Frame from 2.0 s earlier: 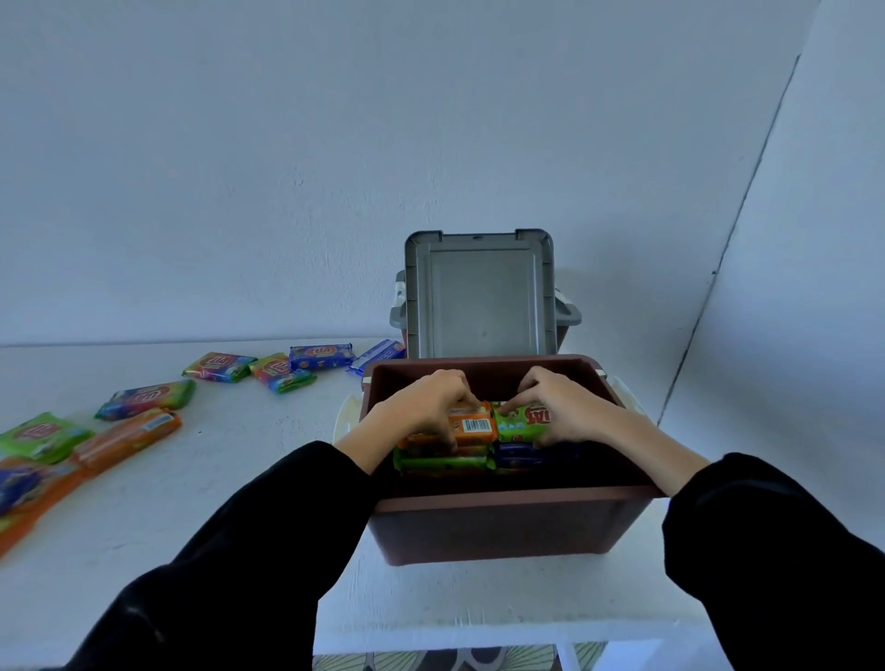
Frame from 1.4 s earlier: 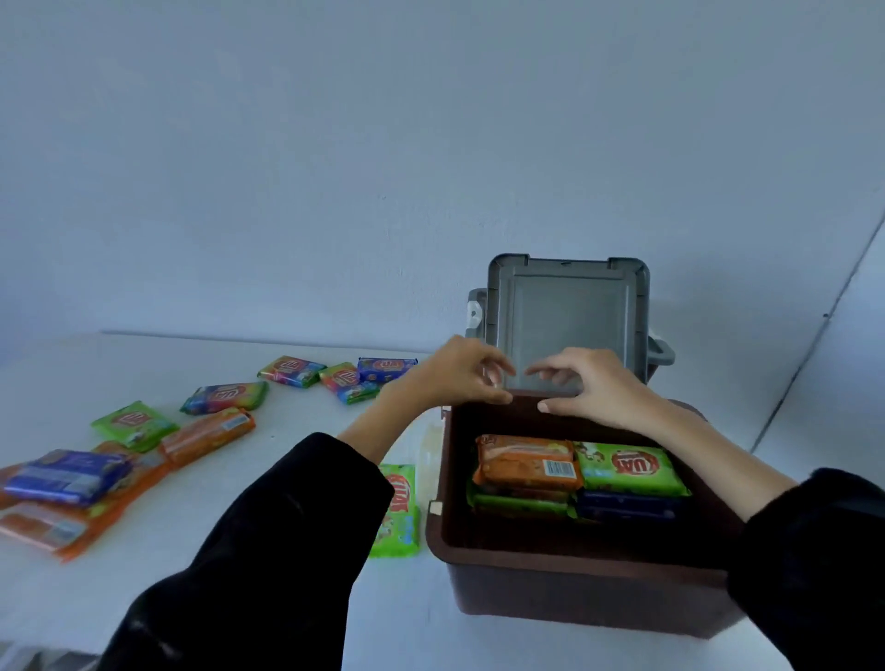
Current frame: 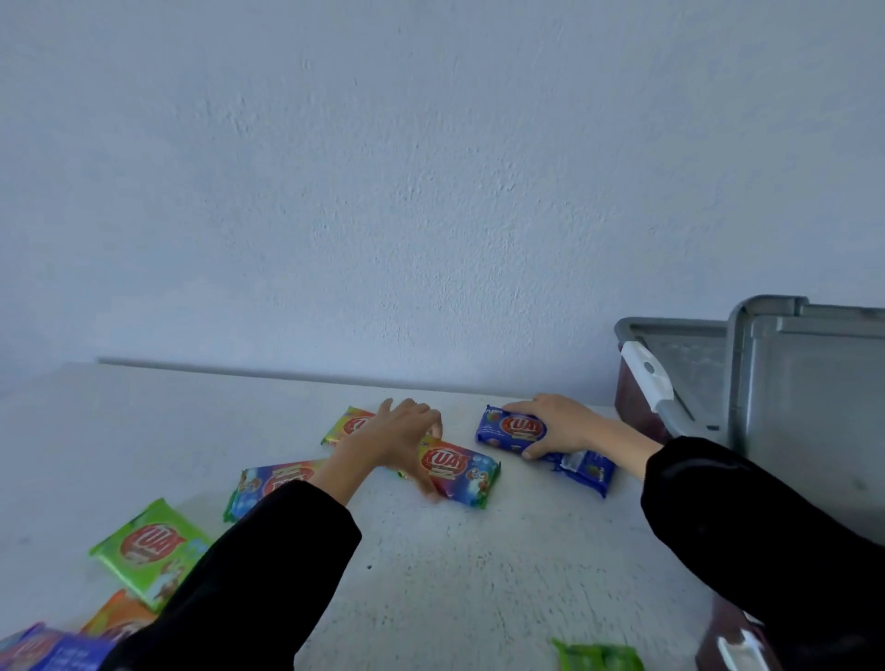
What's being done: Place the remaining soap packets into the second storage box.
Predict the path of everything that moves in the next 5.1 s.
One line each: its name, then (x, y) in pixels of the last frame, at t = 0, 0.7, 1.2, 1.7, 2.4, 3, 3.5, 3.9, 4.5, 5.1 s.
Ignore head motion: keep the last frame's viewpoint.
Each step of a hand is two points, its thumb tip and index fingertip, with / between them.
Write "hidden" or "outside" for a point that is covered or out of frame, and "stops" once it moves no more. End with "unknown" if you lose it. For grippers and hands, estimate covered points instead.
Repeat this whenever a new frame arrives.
rainbow soap packet: (451, 469) (447, 453) (589, 457) (831, 588) (831, 648) (818, 629) (808, 646) stops
blue soap packet: (517, 430) (531, 399) (758, 428) outside outside outside outside stops
rainbow soap packet: (351, 426) (351, 426) (351, 426) (351, 426) (351, 426) (351, 426) (351, 426) (351, 426) (370, 431) (383, 448)
blue soap packet: (585, 468) (585, 468) (585, 468) (585, 468) (585, 468) (585, 468) (585, 468) (585, 468) (583, 458) (525, 460)
left hand: (442, 492)/(444, 432) (466, 481)/(480, 426) (641, 520)/(646, 432) outside outside outside (743, 558)/(724, 515) (498, 427)/(499, 404) (428, 445)/(406, 419) (409, 437)/(388, 406)
right hand: (516, 452)/(503, 399) (522, 423)/(503, 367) (751, 467)/(692, 365) outside outside outside (856, 604)/(794, 497) (561, 445)/(538, 391) (546, 464)/(549, 425) (508, 485)/(495, 413)

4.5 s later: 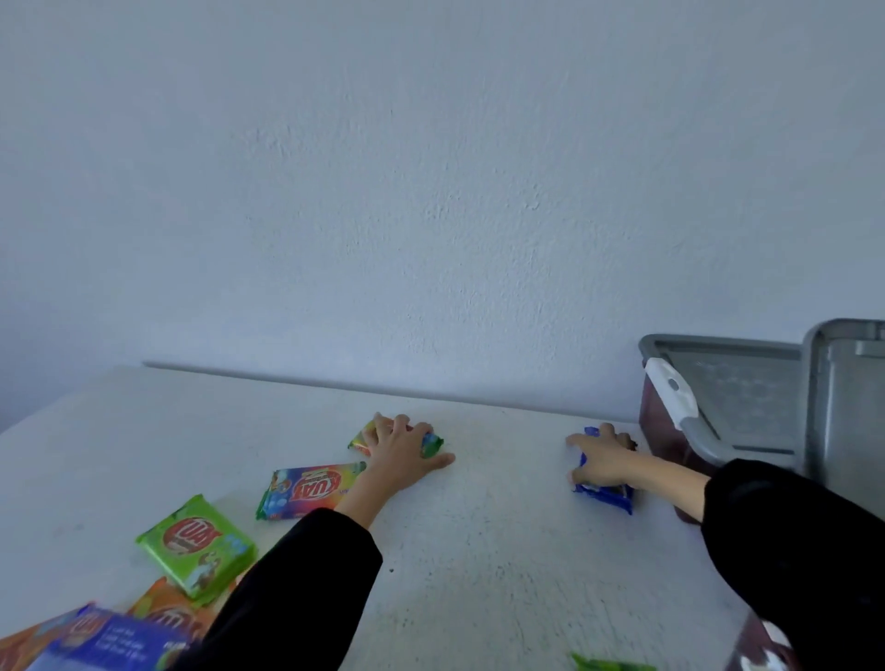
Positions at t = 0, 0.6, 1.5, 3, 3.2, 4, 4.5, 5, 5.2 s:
rainbow soap packet: (394, 439) (407, 456) (441, 467) outside outside outside outside outside hidden
blue soap packet: (604, 473) (546, 472) (552, 463) outside outside outside outside outside hidden
left hand: (450, 455)/(428, 428) (432, 446)/(412, 415) (462, 483)/(460, 436) outside outside outside outside (654, 629)/(646, 588) (446, 569)/(444, 535)
right hand: (567, 479)/(571, 440) (529, 498)/(516, 425) (542, 480)/(508, 424) outside outside outside outside outside/(764, 604) (593, 632)/(521, 539)

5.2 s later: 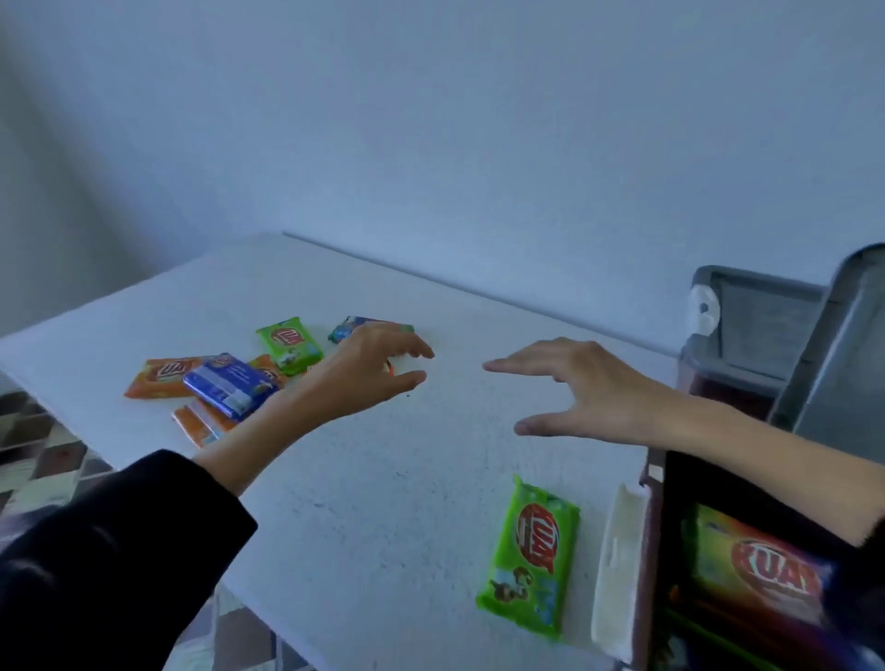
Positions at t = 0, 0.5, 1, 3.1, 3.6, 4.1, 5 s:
orange soap packet: (351, 370) (358, 373) (357, 384) outside outside stops
rainbow soap packet: (362, 328) (371, 334) (402, 350) outside outside stops
blue soap packet: (231, 385) (231, 385) (231, 385) (231, 385) (231, 385) (231, 385) (249, 390)
green soap packet: (530, 556) (530, 556) (530, 556) (530, 556) (530, 556) (530, 556) (472, 536)
left hand: (425, 373)/(432, 356) (366, 380)/(355, 341) (374, 387)/(351, 346) outside outside/(858, 669) (403, 387)/(423, 370) (240, 427)/(285, 375)
right hand: (506, 425)/(476, 358) (379, 355)/(369, 312) (413, 368)/(391, 324) outside unknown

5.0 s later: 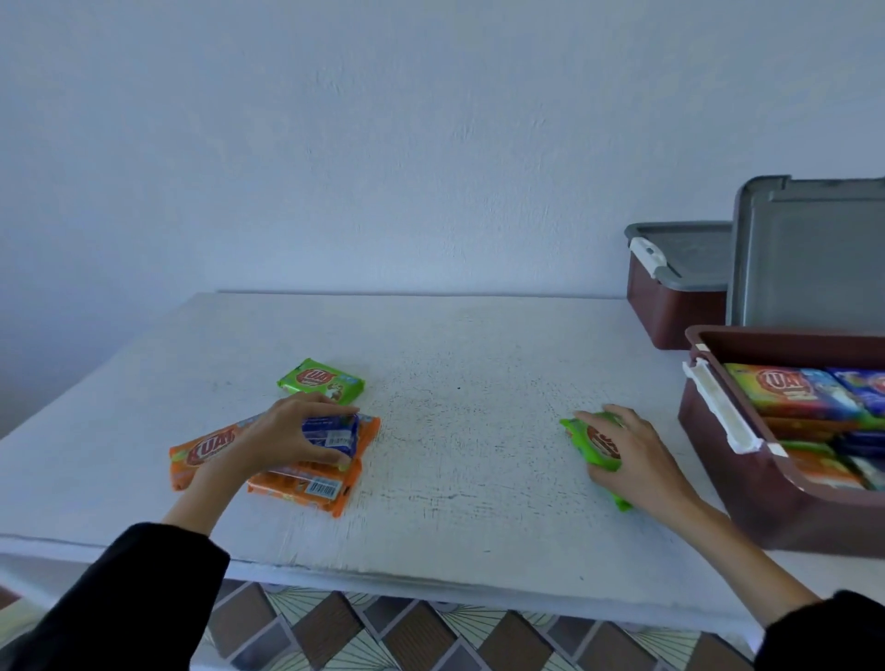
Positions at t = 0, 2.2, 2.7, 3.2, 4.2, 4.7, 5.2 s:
blue soap packet: (318, 433) (824, 483) (831, 479) (862, 435) hidden hidden hidden
green soap packet: (603, 454) outside outside outside hidden hidden hidden
orange soap packet: (207, 450) (207, 450) (207, 450) (207, 450) (226, 450) (227, 437) (385, 328)
green soap packet: (321, 380) (321, 380) (321, 380) (321, 380) (321, 391) (332, 377) (491, 294)
left hand: (355, 457)/(361, 401) (831, 539)/(800, 458) (841, 546)/(824, 466) (655, 340)/(633, 325) (246, 459)/(231, 423) (252, 444)/(244, 408) (407, 347)/(406, 304)
right hand: (589, 468)/(576, 411) outside/(845, 424) outside/(863, 444) (753, 328)/(707, 287) (296, 396)/(276, 373) (320, 396)/(291, 365) (483, 313)/(442, 274)

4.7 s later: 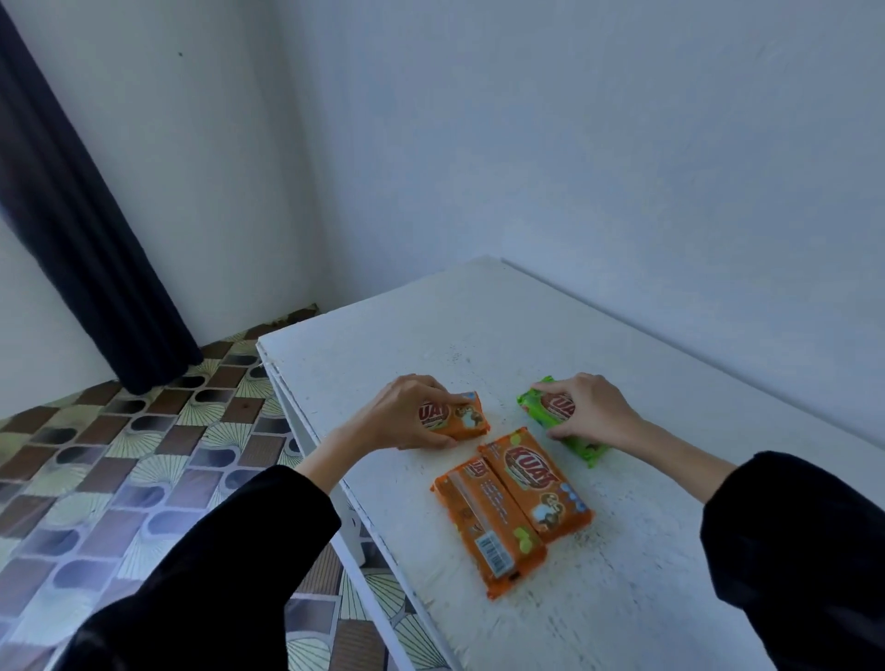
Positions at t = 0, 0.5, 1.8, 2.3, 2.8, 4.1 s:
orange soap packet: (442, 418) (768, 481) hidden hidden hidden hidden
green soap packet: (564, 418) outside hidden hidden hidden hidden
orange soap packet: (488, 524) (488, 524) (488, 524) (488, 524) (488, 524) (438, 508)
left hand: (457, 441)/(468, 400) (705, 489)/(737, 422) unknown
right hand: (542, 435)/(531, 382) outside/(842, 414) unknown

